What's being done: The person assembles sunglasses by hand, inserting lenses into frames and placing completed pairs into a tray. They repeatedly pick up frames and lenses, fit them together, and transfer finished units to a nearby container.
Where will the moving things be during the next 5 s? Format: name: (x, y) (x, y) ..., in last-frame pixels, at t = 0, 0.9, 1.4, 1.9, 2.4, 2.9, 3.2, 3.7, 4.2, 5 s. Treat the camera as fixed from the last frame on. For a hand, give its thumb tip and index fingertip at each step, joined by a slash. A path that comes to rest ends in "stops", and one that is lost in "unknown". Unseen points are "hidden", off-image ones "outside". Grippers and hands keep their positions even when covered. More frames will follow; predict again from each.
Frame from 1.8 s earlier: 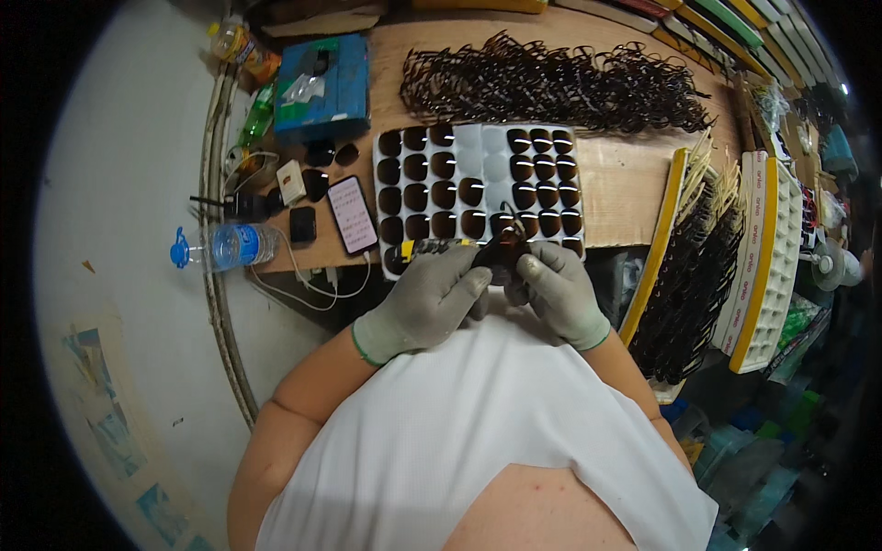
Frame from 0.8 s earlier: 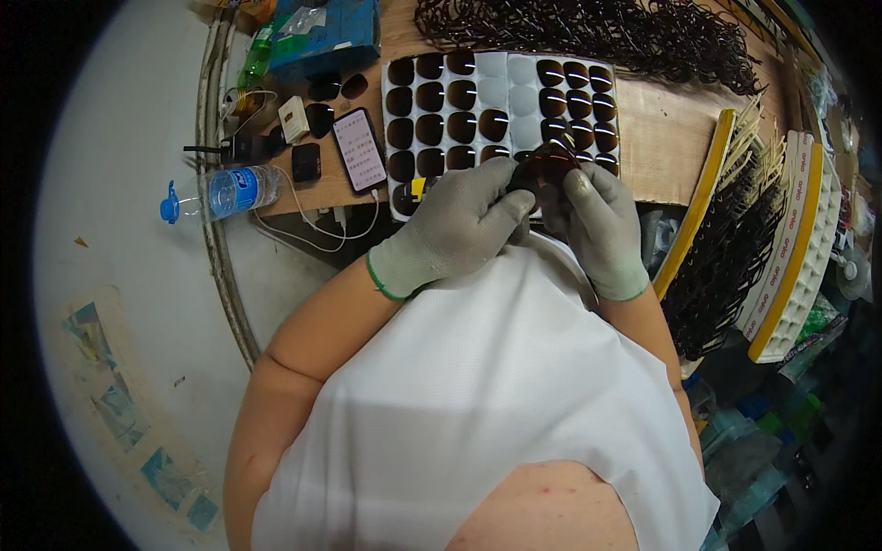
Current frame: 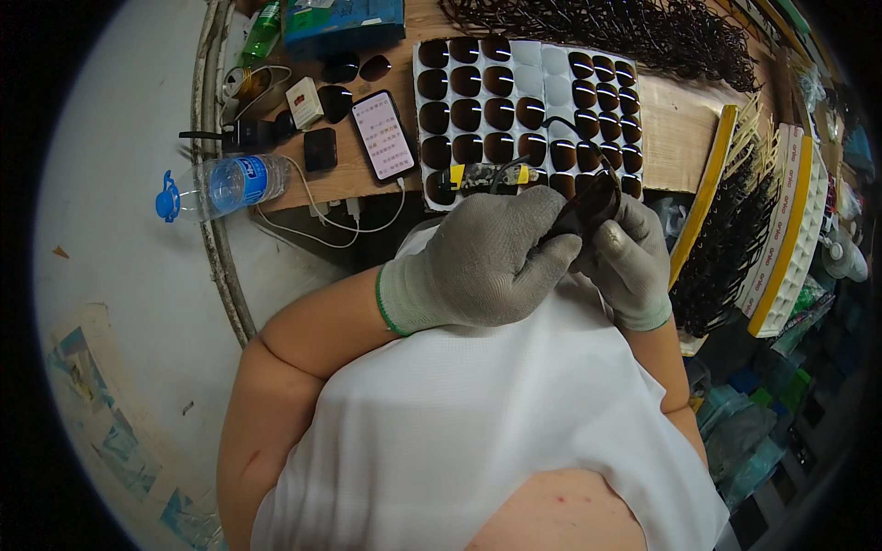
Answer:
brown sunglasses frame: (582, 196) (667, 222) (682, 147) (598, 195) (563, 211) (587, 204) (670, 212) (667, 147) stops
brown sunglasses frame: hidden hidden hidden hidden hidden hidden hidden (439, 9) outside (540, 172)
brown tinted lens: (590, 207) (665, 224) (673, 177) (602, 244) hidden hidden hidden hidden hidden hidden
brown tinted lens: (531, 113) (531, 113) (530, 106) (591, 178) (561, 201) (591, 205) (676, 218) hidden hidden hidden
brown tinted lens: hidden hidden hidden (563, 154) (563, 154) (563, 154) (563, 154) (563, 154) (565, 153) (549, 168)
left hand: (568, 239)/(563, 221) (650, 210)/(640, 195) (533, 112)/(508, 100) (575, 174)/(575, 163) (553, 208)/(555, 217) (584, 232)/(586, 205) (650, 241)/(644, 209) outside/(440, 1) outside (528, 189)/(533, 188)
right hand: (601, 218)/(574, 218) (661, 236)/(669, 200) (672, 192)/(678, 140) (607, 215)/(584, 201) (573, 239)/(551, 224) (585, 241)/(575, 230) (642, 250)/(651, 229) (660, 157)/(663, 157) (574, 159)/(583, 150) (572, 183)/(570, 156)

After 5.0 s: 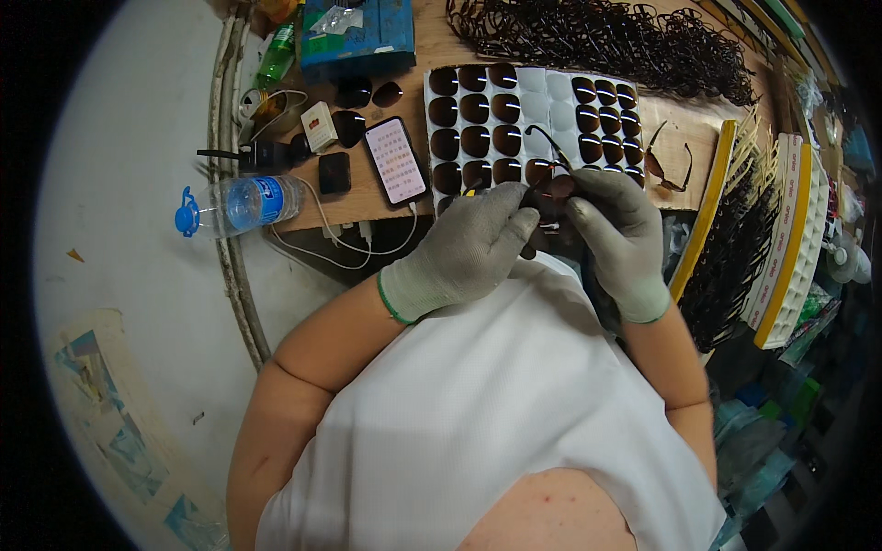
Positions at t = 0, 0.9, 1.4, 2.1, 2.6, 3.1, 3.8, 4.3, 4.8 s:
brown sunglasses frame: (546, 197) (551, 225) (589, 238) (624, 199) (623, 191) (583, 200) (561, 237) (560, 244) (563, 225)
brown tinted lens: (554, 193) (556, 229) (591, 245) (666, 204) (674, 203) (620, 225) hidden hidden hidden
brown tinted lens: (539, 172) (539, 172) (539, 172) (539, 172) (526, 172) (588, 190) (557, 243) (560, 249) (565, 226)
left hand: (535, 213)/(540, 212) (534, 251)/(528, 264) (573, 278)/(580, 233) (658, 236)/(652, 197) (532, 181)/(504, 160) (577, 198)/(564, 184) (546, 241)/(554, 241) (554, 256)/(535, 257) (562, 248)/(557, 243)
right hand: (576, 206)/(573, 181) (570, 242)/(554, 254) (590, 276)/(580, 255) (663, 227)/(647, 212) (676, 226)/(667, 192) (613, 237)/(605, 198) (572, 271)/(550, 262) (562, 277)/(553, 263) (570, 262)/(551, 248)

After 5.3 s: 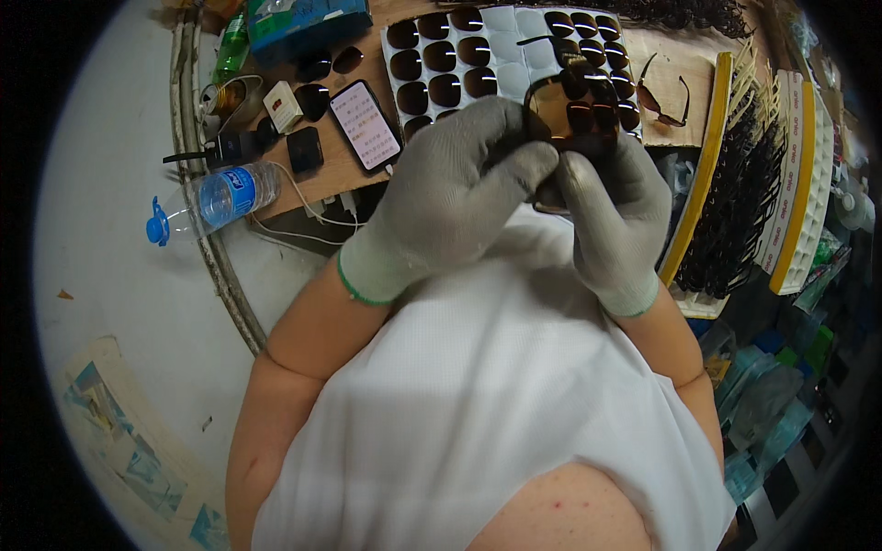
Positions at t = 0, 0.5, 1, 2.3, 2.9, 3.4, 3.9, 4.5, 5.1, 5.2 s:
brown sunglasses frame: (571, 121) (537, 153) (581, 136) (659, 97) stops
brown sunglasses frame: hidden hidden hidden (340, 119) (478, 162) (532, 92) (589, 100) (533, 169) (497, 176) (504, 182)
yellow and black utility knife: hidden hidden hidden (462, 149) (471, 132) stops
brown tinted lens: (569, 110) (552, 145) (629, 125) hidden hidden hidden hidden hidden hidden hidden
brown tinted lens: hidden hidden hidden hidden (554, 153) (575, 134) (593, 95) (530, 173) (494, 185) (500, 191)
left hand: (557, 163)/(547, 151) (533, 198)/(552, 158) (601, 135)/(610, 112) (377, 119)/(350, 99) (475, 185)/(478, 170) (538, 131)/(541, 123) (584, 122)/(580, 129) (506, 200)/(530, 190) (464, 212)/(479, 205) (468, 216)/(483, 213)
right hand: (571, 159)/(559, 142) (557, 202)/(545, 168) (621, 157)/(600, 134) (517, 149)/(503, 137) (557, 164)/(566, 146) (573, 151)/(575, 136) (621, 101)/(607, 79) (567, 167)/(548, 169) (524, 188)/(506, 194) (530, 193)/(511, 199)

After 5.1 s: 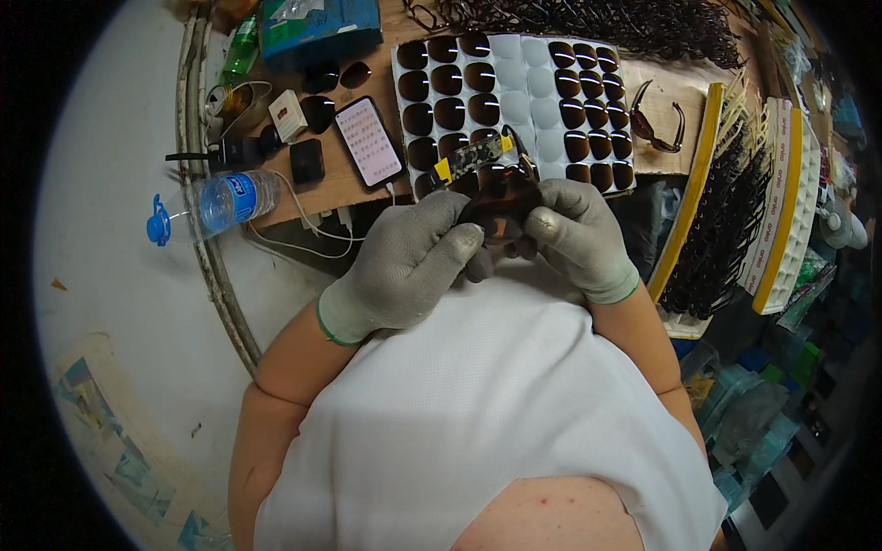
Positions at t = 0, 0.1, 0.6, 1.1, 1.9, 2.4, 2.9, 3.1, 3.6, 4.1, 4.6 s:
brown sunglasses frame: (504, 201) (511, 207) (521, 202) (572, 225) (580, 220) (647, 204) (634, 206) (644, 196) (643, 196) (627, 166) (624, 232)
brown tinted lens: (502, 209) (507, 215) (518, 210) (569, 232) (577, 228) (650, 223) (645, 227) (644, 223) (641, 216) (633, 195) (629, 261)
brown tinted lens: hidden hidden hidden (496, 181) (496, 181) (518, 178) (617, 209) (640, 205) (632, 191) (622, 175) (628, 225)
left hand: (474, 233)/(486, 227) (478, 238)/(489, 235) (497, 228)/(504, 232) (541, 268)/(536, 258) (555, 259)/(557, 213) (521, 187)/(499, 170) (604, 209)/(591, 195) (552, 174)/(527, 153) (475, 181)/(477, 152) (517, 223)/(514, 184) (610, 236)/(616, 231)
right hand: (529, 213)/(510, 218) (535, 219)/(515, 223) (544, 212)/(529, 229) (574, 264)/(554, 229) (571, 259)/(567, 234) (655, 249)/(652, 215) (638, 228)/(631, 192) (644, 219)/(636, 201) (637, 226)/(635, 211) (626, 216)/(624, 203) (643, 268)/(611, 253)

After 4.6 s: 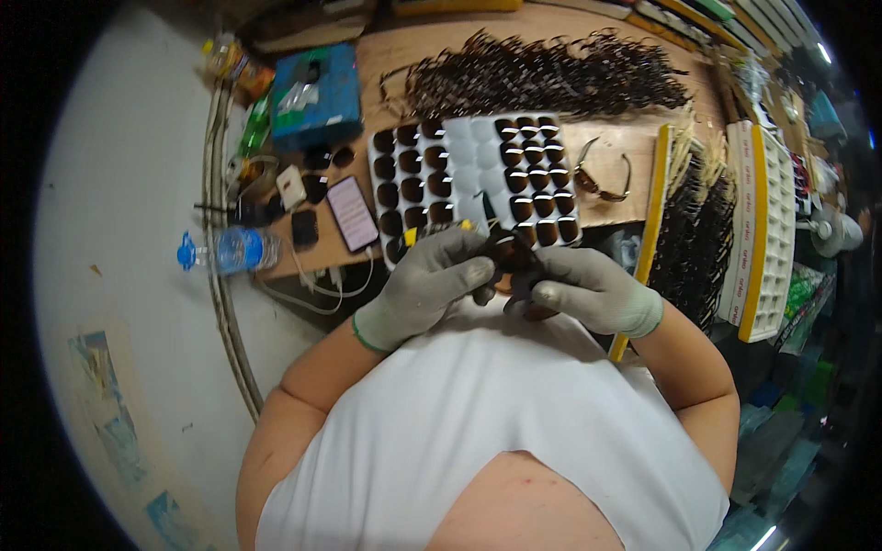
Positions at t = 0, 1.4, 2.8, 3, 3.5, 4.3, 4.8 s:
brown sunglasses frame: (601, 185) (601, 185) (540, 230) (522, 255) (624, 363) (636, 364) hidden
brown sunglasses frame: (599, 179) (599, 179) (535, 233) (514, 253) (619, 360) (635, 355) hidden
brown sunglasses frame: (513, 262) (486, 240) (535, 247) (505, 263) (611, 366) (626, 370) hidden
brown tinted lens: (507, 253) (475, 232) hidden hidden hidden hidden hidden
left hand: (490, 262)/(506, 262) (461, 254)/(469, 252) (500, 248)/(498, 213) (530, 287)/(541, 255) (586, 332)/(586, 309) (621, 357)/(601, 335) (606, 359)/(599, 339)
right hand: (537, 290)/(510, 282) (466, 263)/(475, 251) (528, 256)/(521, 234) (497, 295)/(491, 256) (622, 358)/(623, 357) (639, 377)/(642, 364) (610, 362)/(651, 358)

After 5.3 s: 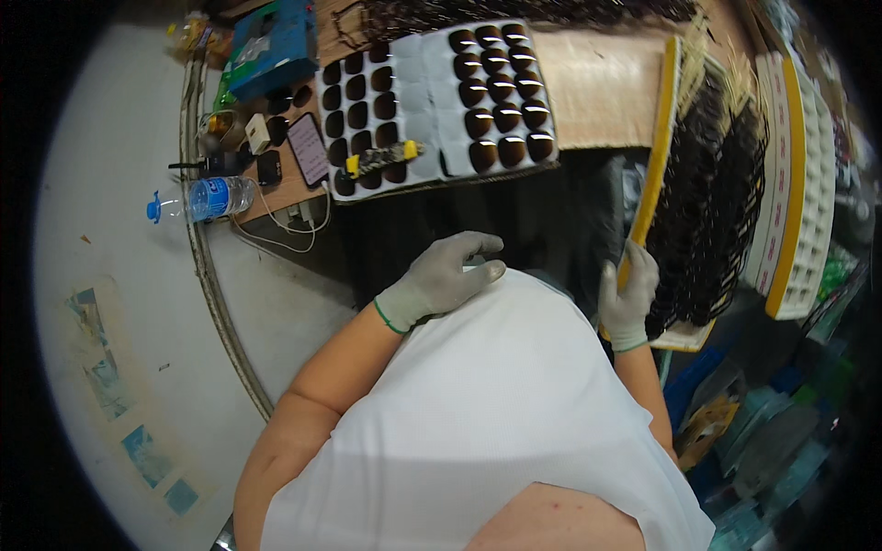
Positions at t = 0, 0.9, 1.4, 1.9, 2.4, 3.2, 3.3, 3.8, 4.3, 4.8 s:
brown sunglasses frame: (347, 25) (347, 25) (347, 25) (331, 25) (305, 161) (329, 159) (343, 161) (422, 132) (373, 159) (341, 164)
yellow and black utility knife: (382, 157) (411, 155) (422, 152) stops
brown tinted lens: (462, 41) (462, 41) (462, 41) (464, 46) (351, 122) (302, 161) (317, 161) (397, 127) (338, 156) (293, 169)
left hand: (498, 269)/(494, 244) (323, 227)/(326, 211) (344, 50)/(341, 53) (333, 23)/(317, 29) (305, 174)/(313, 163) (287, 187)/(324, 188) (299, 186)/(339, 197) (377, 153)/(405, 160) (329, 178)/(345, 194) (301, 212)/(311, 166)
right hand: (608, 266)/(630, 243) (438, 167)/(435, 145) (507, 118)/(502, 98) (467, 60)/(479, 40) (370, 132)/(380, 127) (338, 153)/(345, 173) (356, 155)/(357, 179) (440, 137)/(437, 142) (370, 162)/(367, 164) (315, 200)/(337, 184)

